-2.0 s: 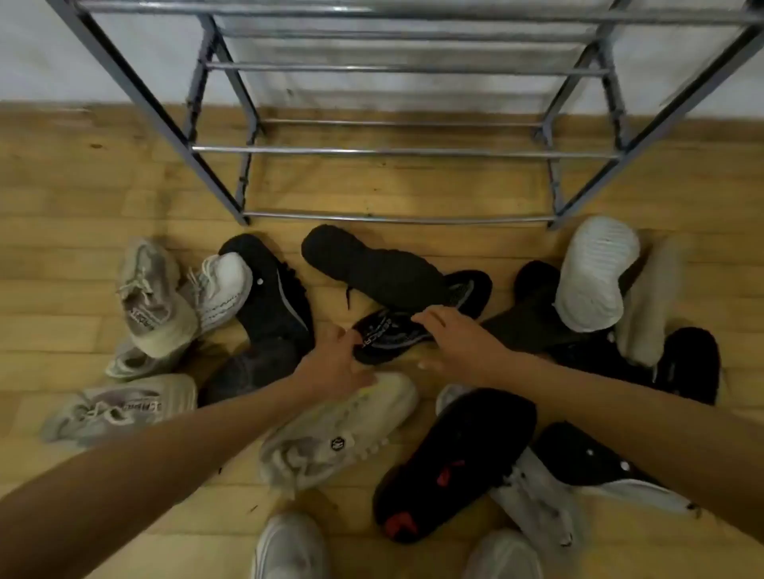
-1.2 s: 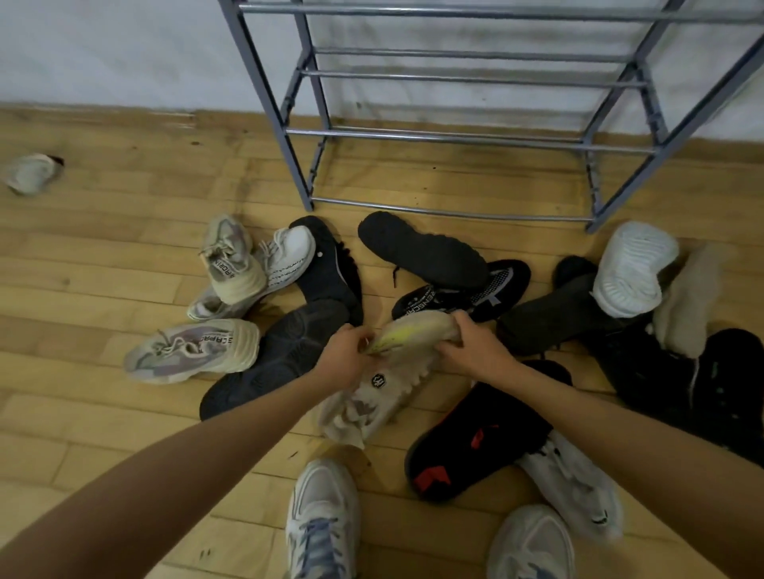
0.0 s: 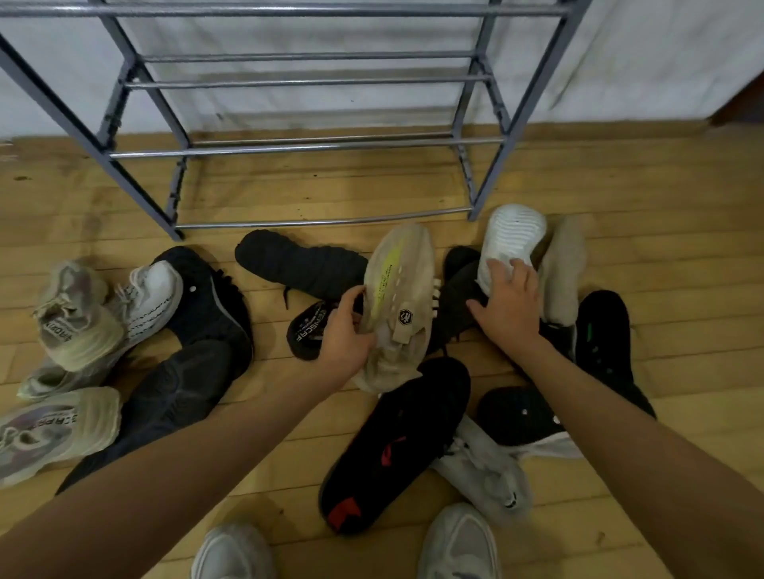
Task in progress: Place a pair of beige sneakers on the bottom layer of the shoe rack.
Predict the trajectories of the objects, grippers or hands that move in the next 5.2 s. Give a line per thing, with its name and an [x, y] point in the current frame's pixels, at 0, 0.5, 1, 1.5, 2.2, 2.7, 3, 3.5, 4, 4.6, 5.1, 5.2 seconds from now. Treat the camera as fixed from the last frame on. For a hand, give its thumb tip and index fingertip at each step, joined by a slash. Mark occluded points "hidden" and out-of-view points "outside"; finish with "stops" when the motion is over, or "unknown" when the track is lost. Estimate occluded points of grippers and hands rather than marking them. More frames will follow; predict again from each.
beige sneaker with lime stripe and round logo: [398, 307] [428, 297] [430, 279] [410, 287] [430, 273] [437, 278] [414, 290] [320, 307] [317, 306] [307, 292] [245, 225] [236, 209]
beige sneaker with lime stripe: [562, 270] [562, 270] [562, 270] [562, 270] [566, 259] [559, 253] [541, 243] [387, 281] [389, 284] [384, 281] [332, 201] [325, 188]
white sneaker with black heel label: [511, 245] [511, 245] [510, 244] [467, 287] [473, 284] stops
left hand: [377, 333]/[365, 285] [398, 306]/[396, 273] [408, 302]/[397, 272] [387, 314]/[375, 284] [407, 294]/[394, 266] [415, 295]/[402, 267] [392, 308]/[382, 279] [298, 330]/[283, 314] [329, 356]/[291, 322] [307, 347]/[281, 320] [239, 252]/[217, 233] [231, 240]/[211, 223]
right hand: [472, 302]/[492, 264] [538, 284]/[556, 275] [493, 281]/[502, 260] [484, 319]/[482, 320] [533, 284]/[573, 271] [550, 278]/[572, 276] [557, 272]/[572, 267] [410, 300]/[418, 284] [371, 346]/[418, 292] [372, 341]/[404, 311] [321, 249]/[338, 224] [315, 233]/[331, 210]

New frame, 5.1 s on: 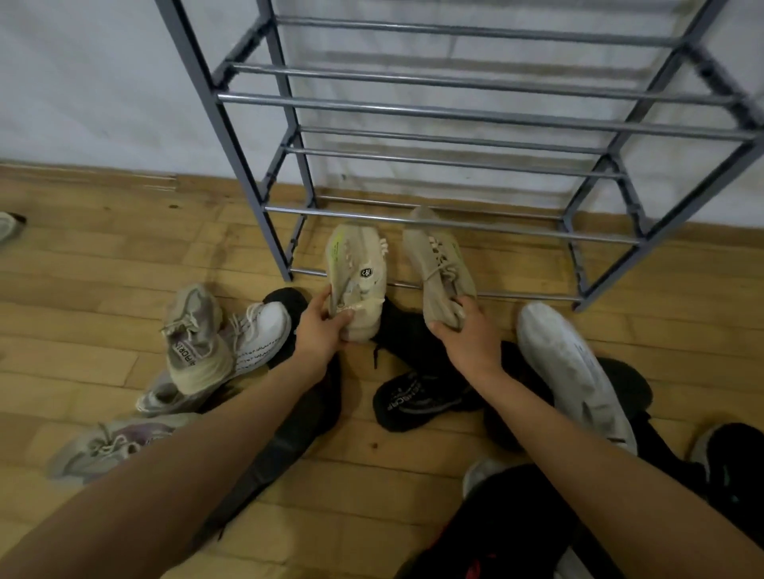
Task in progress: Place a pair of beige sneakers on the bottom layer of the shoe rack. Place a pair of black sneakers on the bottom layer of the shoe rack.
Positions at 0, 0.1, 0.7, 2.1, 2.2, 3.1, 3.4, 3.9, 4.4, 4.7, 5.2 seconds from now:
beige sneaker with lime stripe and round logo: [357, 281] [351, 264] [330, 235] [333, 226] stops
beige sneaker with lime stripe: [439, 270] [433, 255] [380, 222] [380, 229] stops
white sneaker with black heel label: [575, 376] [575, 376] [575, 376] [575, 376] [575, 376] [561, 357] [560, 359] [573, 381] stops
black sneaker with red tabs: [501, 531] [501, 531] [501, 531] [501, 531] [501, 531] [501, 531] [501, 531] [475, 541] [423, 408] [392, 396] [400, 391]
black sneaker with red tabs: [272, 454] [272, 454] [272, 454] [272, 454] [272, 454] [272, 454] [272, 454] [272, 454] [272, 454] [272, 454] [234, 458]
left hand: [351, 307]/[332, 284] [345, 294]/[327, 274] [317, 259]/[306, 238] [330, 287]/[321, 252] [329, 288]/[322, 252] [465, 431]/[458, 395] [519, 532]/[494, 462] [457, 503]/[445, 473] [403, 394]/[388, 381] [372, 398]/[364, 384] [289, 465]/[271, 386]
right hand: [428, 318]/[447, 295] [424, 300]/[441, 280] [367, 252]/[381, 244] [372, 290]/[375, 254] [371, 286]/[374, 253] [557, 414]/[580, 381] [563, 428]/[586, 393] [547, 451]/[551, 419] [411, 437]/[442, 385] [378, 450]/[420, 365] [388, 442]/[433, 365]

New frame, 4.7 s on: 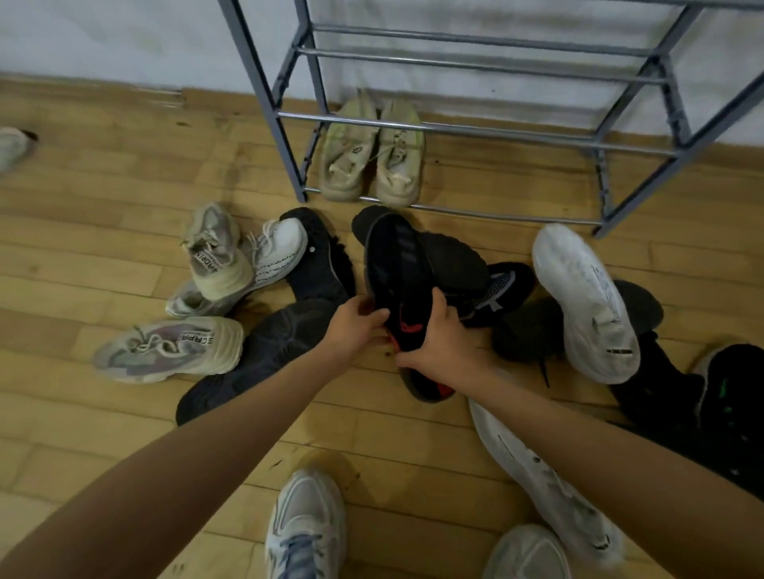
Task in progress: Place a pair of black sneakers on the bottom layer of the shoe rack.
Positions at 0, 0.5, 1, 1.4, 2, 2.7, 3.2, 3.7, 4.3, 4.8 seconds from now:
black sneaker with red tabs: [406, 304] [418, 298] [460, 294] [459, 296] [435, 293] [292, 308] [290, 317] [389, 295] [382, 293] [392, 284]
black sneaker with red tabs: [260, 356] [257, 360] [362, 312] [358, 324] [352, 338] [353, 338] [360, 334] [482, 306] [482, 302] [494, 300]
left hand: [386, 311]/[379, 300] [308, 371]/[289, 300] [358, 299]/[356, 268] [335, 291]/[339, 277] [394, 308]/[380, 298] [277, 330]/[289, 314] [275, 340]/[289, 331] [369, 302]/[377, 292] [415, 354]/[346, 321] [423, 340]/[378, 313]
right hand: [390, 357]/[434, 283] [401, 351]/[447, 283] [444, 340]/[494, 276] [444, 340]/[490, 279] [409, 340]/[465, 280] [372, 346]/[391, 317] [383, 351]/[391, 330] [512, 319]/[516, 304] [451, 369]/[514, 308] [469, 345]/[507, 305]

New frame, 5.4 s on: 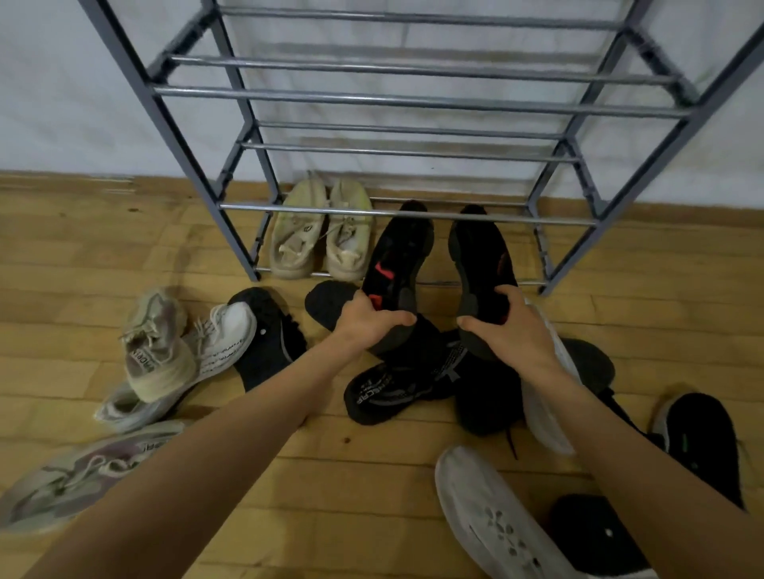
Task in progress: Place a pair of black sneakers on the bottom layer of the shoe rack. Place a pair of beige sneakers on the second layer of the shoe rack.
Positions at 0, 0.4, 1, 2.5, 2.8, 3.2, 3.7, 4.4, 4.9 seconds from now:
black sneaker with red tabs: [396, 275] [426, 234] [449, 232] stops
black sneaker with red tabs: [483, 277] [495, 235] [499, 233] stops
beige and mauve sneaker with lettered tab: [156, 345] [156, 345] [156, 345] [156, 345] [159, 338] [163, 338] [260, 343] [313, 333] [433, 317]
beige and mauve sneaker with lettered tab: [84, 475] [84, 475] [84, 475] [84, 475] [84, 475] [84, 475] [100, 472] [205, 431] [349, 374]
left hand: [419, 315]/[377, 295] [454, 263]/[409, 251] [470, 272]/[427, 240] [240, 372]/[237, 346] [172, 381]/[136, 349] [169, 396]/[170, 362] [178, 440]/[161, 420] [219, 443]/[236, 426] [351, 410]/[368, 415]
right hand: [455, 315]/[493, 287] [470, 260]/[504, 241] [477, 260]/[513, 239] [283, 367]/[285, 331] [254, 379]/[260, 344] [220, 354]/[241, 340] [260, 376]/[269, 354] [331, 368]/[331, 347] [458, 353]/[449, 338]

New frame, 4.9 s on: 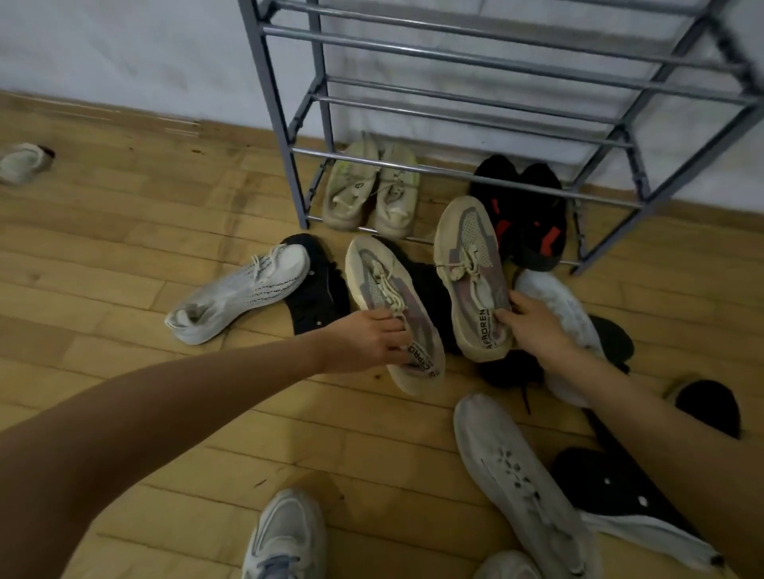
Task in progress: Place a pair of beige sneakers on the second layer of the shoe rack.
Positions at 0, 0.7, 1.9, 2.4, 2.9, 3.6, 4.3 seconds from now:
beige and mauve sneaker with lettered tab: [473, 278] [385, 291] [329, 314] [371, 229] [391, 146] [362, 106] [352, 106]
beige and mauve sneaker with lettered tab: [395, 314] [429, 315] [423, 316] [457, 240] [465, 154] [415, 101] [405, 108]
left hand: [393, 346]/[409, 351] [383, 330]/[380, 312] [335, 367]/[310, 348] [366, 313]/[343, 274] [377, 183]/[354, 172] [371, 129]/[343, 130] [360, 152]/[333, 129]
right hand: [495, 309]/[487, 297] [404, 321]/[397, 308] [408, 384]/[434, 342] [426, 328]/[470, 277] [435, 190]/[485, 173] [391, 122]/[445, 109] [374, 134]/[424, 124]

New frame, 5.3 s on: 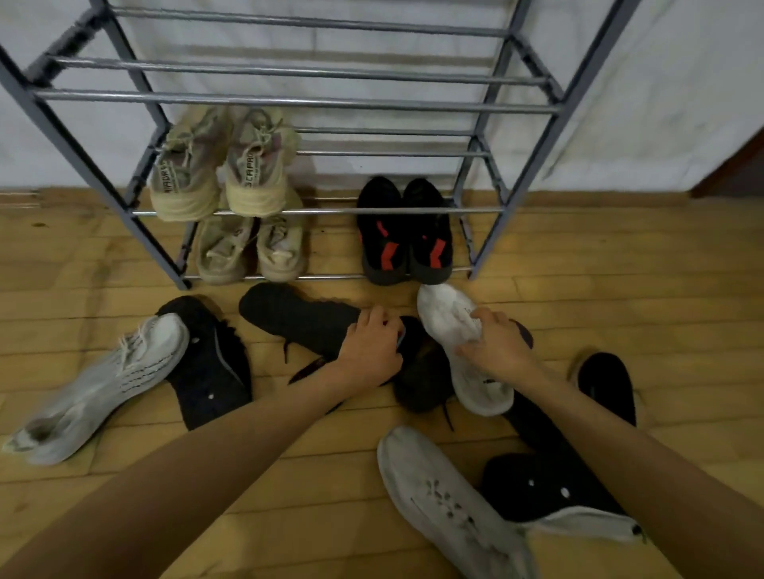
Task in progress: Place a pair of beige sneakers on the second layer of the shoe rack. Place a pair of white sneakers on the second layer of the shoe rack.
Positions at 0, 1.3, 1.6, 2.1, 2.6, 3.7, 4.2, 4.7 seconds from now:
white sneaker with black heel label: [466, 349] [456, 385] [400, 374] [368, 373] [369, 375] [353, 370] [363, 379] [432, 290]
white lace-up sneaker: [451, 507] [441, 516] [339, 399] [328, 370] [332, 365] [295, 361] [297, 347] [339, 253]
left hand: [397, 348]/[397, 317] [394, 451]/[425, 438] [311, 338]/[339, 330] [323, 389]/[285, 385] [323, 388]/[299, 362] [309, 412]/[278, 378] [304, 399]/[285, 364] [339, 321]/[316, 272]
right hand: [450, 344]/[470, 310] [454, 417]/[475, 371] [401, 399]/[428, 355] [381, 396]/[412, 351] [385, 399]/[413, 361] [357, 433]/[409, 370] [373, 400]/[405, 369] [425, 322]/[465, 287]

